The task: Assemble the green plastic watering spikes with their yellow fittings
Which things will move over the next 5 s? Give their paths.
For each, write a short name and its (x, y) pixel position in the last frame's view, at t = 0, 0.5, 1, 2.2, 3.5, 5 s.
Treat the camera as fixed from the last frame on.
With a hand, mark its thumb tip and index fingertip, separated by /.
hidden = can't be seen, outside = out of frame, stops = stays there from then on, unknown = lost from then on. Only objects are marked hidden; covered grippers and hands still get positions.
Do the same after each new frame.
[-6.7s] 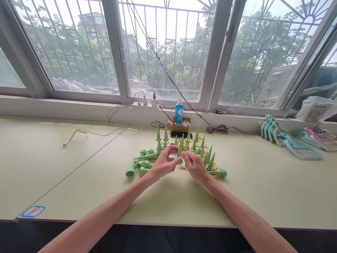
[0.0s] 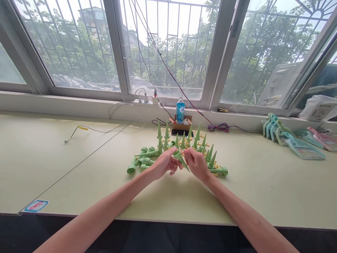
left hand: (178, 148)/(182, 155) (179, 149)/(183, 156) (179, 150)/(183, 157) (182, 153)/(182, 154) (183, 152)/(181, 149) (181, 150)/(180, 153)

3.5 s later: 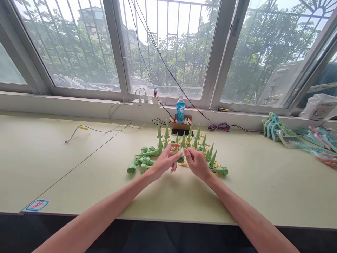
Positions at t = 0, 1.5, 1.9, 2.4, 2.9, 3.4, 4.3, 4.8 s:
left hand: (183, 152)/(181, 149) (182, 150)/(180, 153) (183, 149)/(182, 154) (186, 159)/(181, 153) (179, 146)/(179, 149) (179, 146)/(180, 153) (184, 154)/(182, 151) (184, 153)/(181, 147)

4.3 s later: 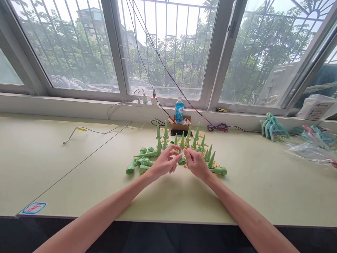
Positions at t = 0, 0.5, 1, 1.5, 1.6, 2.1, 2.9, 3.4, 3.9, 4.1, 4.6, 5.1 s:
green watering spike with yellow fitting: (182, 159) (181, 158) (179, 155) (178, 153) (178, 152) (179, 151) (178, 153) (178, 155) (180, 157) (180, 159) (180, 161) (179, 162)
left hand: (183, 155)/(181, 152) (183, 154)/(180, 148) (183, 152)/(179, 151) (184, 154)/(180, 153) (183, 154)/(179, 152) (183, 154)/(181, 152) (180, 147)/(177, 157) (180, 150)/(177, 157) (182, 152)/(180, 154) (183, 154)/(180, 152) (184, 156)/(181, 151) (180, 148)/(179, 154)

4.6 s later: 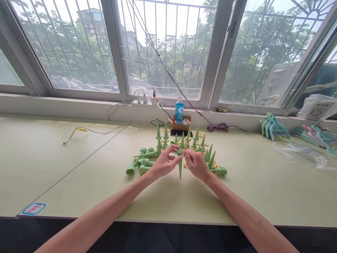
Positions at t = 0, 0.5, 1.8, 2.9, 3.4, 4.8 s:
green watering spike with yellow fitting: (180, 162) (179, 163) (179, 163) (182, 162) (183, 162) (182, 154)
left hand: (184, 157)/(181, 151) (180, 148)/(179, 154) (177, 151)/(175, 164) (181, 149)/(183, 157) (182, 151)/(182, 157) (181, 149)/(181, 150)

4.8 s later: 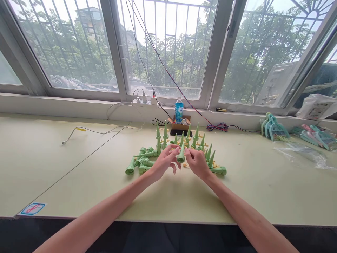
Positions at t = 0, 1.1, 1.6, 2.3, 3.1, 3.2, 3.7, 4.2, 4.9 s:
green watering spike with yellow fitting: (182, 154) (182, 150) (181, 153) (182, 160) (180, 161) (180, 161) (180, 161) (181, 156) (182, 156)
left hand: (181, 148)/(181, 150) (184, 153)/(182, 154) (181, 149)/(181, 156) (184, 155)/(181, 150) (183, 152)/(181, 153) (183, 152)/(181, 152) (184, 154)/(181, 152) (177, 145)/(175, 165) (178, 148)/(184, 168)

